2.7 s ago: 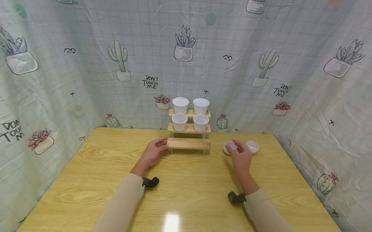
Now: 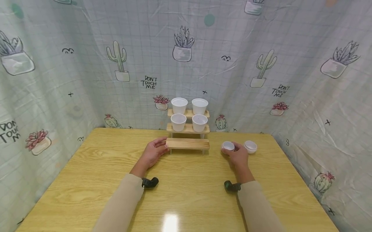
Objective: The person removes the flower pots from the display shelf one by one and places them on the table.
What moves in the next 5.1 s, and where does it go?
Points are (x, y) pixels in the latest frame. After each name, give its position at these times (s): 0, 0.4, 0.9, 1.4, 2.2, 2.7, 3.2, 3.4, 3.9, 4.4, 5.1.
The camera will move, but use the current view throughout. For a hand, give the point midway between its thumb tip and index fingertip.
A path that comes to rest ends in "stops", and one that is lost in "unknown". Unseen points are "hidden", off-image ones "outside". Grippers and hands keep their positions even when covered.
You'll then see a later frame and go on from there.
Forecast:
small round white flower pot: (228, 148) (229, 147) (228, 147) (228, 148) (223, 151) (219, 151) (215, 150) (212, 150) (204, 150) (196, 147) (187, 144)
right hand: (227, 147) (227, 147) (226, 148) (226, 148) (221, 151) (217, 150) (213, 150) (211, 150) (202, 149) (194, 147) (185, 144)

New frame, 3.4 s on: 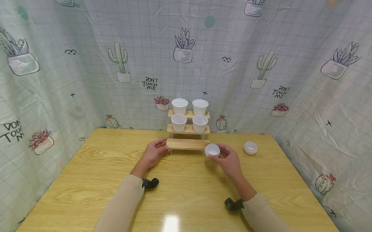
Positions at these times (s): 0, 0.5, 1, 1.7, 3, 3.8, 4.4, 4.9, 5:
small round white flower pot: (212, 151) (204, 150) (197, 148) (187, 144) (179, 140) stops
right hand: (211, 151) (203, 150) (194, 147) (185, 144) (178, 139) (179, 139) (188, 143) (199, 147) (202, 147)

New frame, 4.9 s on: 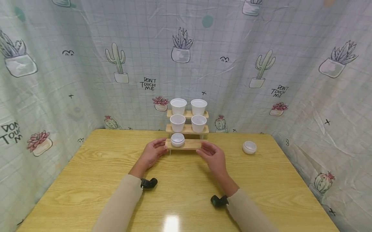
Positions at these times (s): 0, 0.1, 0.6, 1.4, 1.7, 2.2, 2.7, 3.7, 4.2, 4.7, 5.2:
right hand: (198, 147) (201, 148) (216, 148) (237, 144) (242, 143) (247, 142) (248, 144) (248, 146) stops

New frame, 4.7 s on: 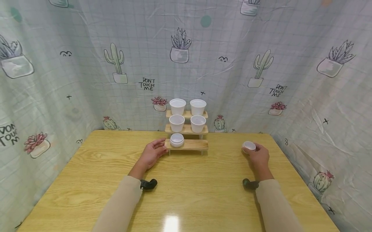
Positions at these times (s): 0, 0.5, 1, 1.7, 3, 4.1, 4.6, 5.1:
small round white flower pot: (249, 147) (249, 148) (248, 149) (242, 149) (224, 151) (212, 147) (208, 145) (203, 143)
right hand: (248, 147) (248, 148) (246, 149) (240, 148) (222, 150) (210, 147) (207, 145) (202, 143)

